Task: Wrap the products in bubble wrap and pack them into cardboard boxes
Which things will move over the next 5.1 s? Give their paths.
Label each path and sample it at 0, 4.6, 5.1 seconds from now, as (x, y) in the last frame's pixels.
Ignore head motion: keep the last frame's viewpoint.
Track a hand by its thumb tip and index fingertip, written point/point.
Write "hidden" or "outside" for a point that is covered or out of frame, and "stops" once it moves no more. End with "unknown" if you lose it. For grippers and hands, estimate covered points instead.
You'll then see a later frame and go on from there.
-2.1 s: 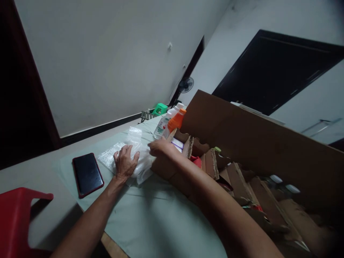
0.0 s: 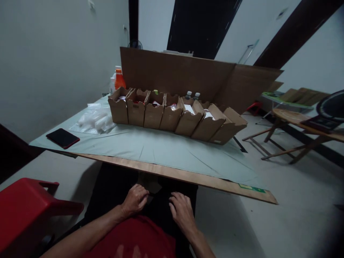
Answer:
left hand: (145, 195)/(148, 197) (122, 124)/(126, 122) (104, 103)/(105, 102)
right hand: (174, 203)/(168, 201) (156, 140)/(154, 141) unknown

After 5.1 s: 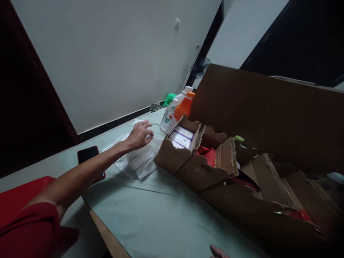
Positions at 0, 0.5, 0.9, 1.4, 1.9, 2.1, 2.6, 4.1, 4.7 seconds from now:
bubble wrap sheet: hidden (155, 175) outside outside outside outside outside outside outside
left hand: (149, 136)/(151, 136) (151, 158)/(153, 158) (184, 252)/(201, 248) outside/(178, 248) outside outside outside outside/(196, 235) outside

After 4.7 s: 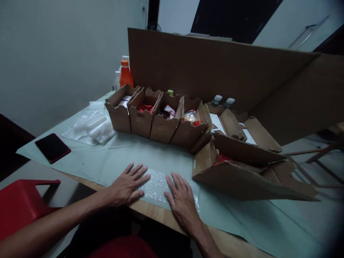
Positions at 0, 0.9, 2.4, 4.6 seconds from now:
bubble wrap sheet: (159, 188) (140, 193) (137, 179) hidden
left hand: (144, 193)/(152, 178) (138, 152)/(145, 150) (124, 192)/(133, 184) (225, 179)/(231, 178)
right hand: (166, 191)/(165, 178) (149, 219)/(149, 199) (145, 194)/(140, 190) unknown

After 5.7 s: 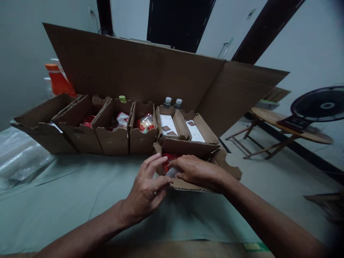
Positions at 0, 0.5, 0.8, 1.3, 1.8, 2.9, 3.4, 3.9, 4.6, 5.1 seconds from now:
cardboard box with red and pink packets: (195, 169) (198, 173) (196, 171) (165, 178) (187, 152) (157, 212) (205, 171) (231, 149) (219, 142) (219, 142)
cardboard box with white carton: (200, 130) (200, 130) (200, 130) (200, 130) (200, 130) (200, 130) (200, 130) (200, 130) (197, 141) (203, 166)
left hand: (163, 181)/(173, 182) (162, 182)/(170, 173) (166, 189)/(152, 159) (129, 194)/(127, 168) (117, 172)/(115, 135) (113, 208)/(117, 179) (158, 213)/(158, 185) (155, 216)/(161, 198) (155, 218)/(161, 201) (159, 216)/(159, 184)
right hand: (177, 175)/(170, 173) (183, 172)/(175, 166) (228, 188)/(235, 172) (186, 191)/(185, 184) (209, 172)/(207, 161) (186, 240)/(203, 188) unknown

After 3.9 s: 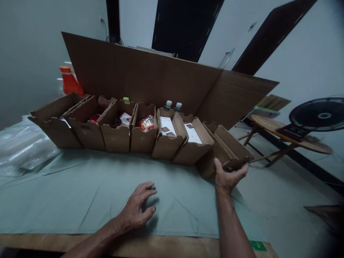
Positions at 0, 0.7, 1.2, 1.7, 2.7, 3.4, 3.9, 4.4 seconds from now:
cardboard box with red and pink packets: (225, 150) (215, 142) stops
cardboard box with white carton: (193, 140) (194, 141) (199, 164) (206, 193) (180, 160) (173, 156) (168, 155) (168, 155)
bubble wrap sheet: hidden hidden hidden hidden hidden hidden (20, 151) (42, 152)
left hand: (151, 209)/(157, 193) (151, 211)/(158, 196) (155, 208)/(156, 180) (159, 203)/(160, 179) (144, 175)/(148, 160) (132, 177)/(137, 161) (101, 205)/(109, 197) (107, 199)/(110, 186)
right hand: (214, 158)/(245, 161) (194, 152)/(192, 150) unknown

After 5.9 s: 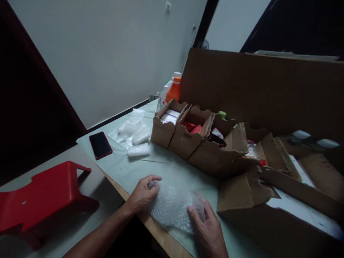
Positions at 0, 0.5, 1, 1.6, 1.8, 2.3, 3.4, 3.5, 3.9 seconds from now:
bubble wrap sheet: (173, 206) (158, 183) (135, 127) (134, 136) stops
long bubble wrap strip: (139, 150) (137, 145) (110, 144) (172, 198) (185, 214) (198, 237) (194, 233) (191, 230) (196, 235)
left hand: (159, 188)/(162, 181) (134, 147)/(135, 146) (103, 143)/(102, 142) (168, 192)/(160, 165) (189, 227)/(194, 200) (165, 196)/(163, 195) (156, 197)/(159, 183) (153, 191)/(151, 180) (155, 189)/(157, 189)
right hand: (192, 205)/(194, 194) (175, 170)/(172, 170) (139, 122)/(138, 109) (182, 203)/(176, 200) (194, 217)/(184, 219) outside outside/(253, 257) outside/(251, 250) outside

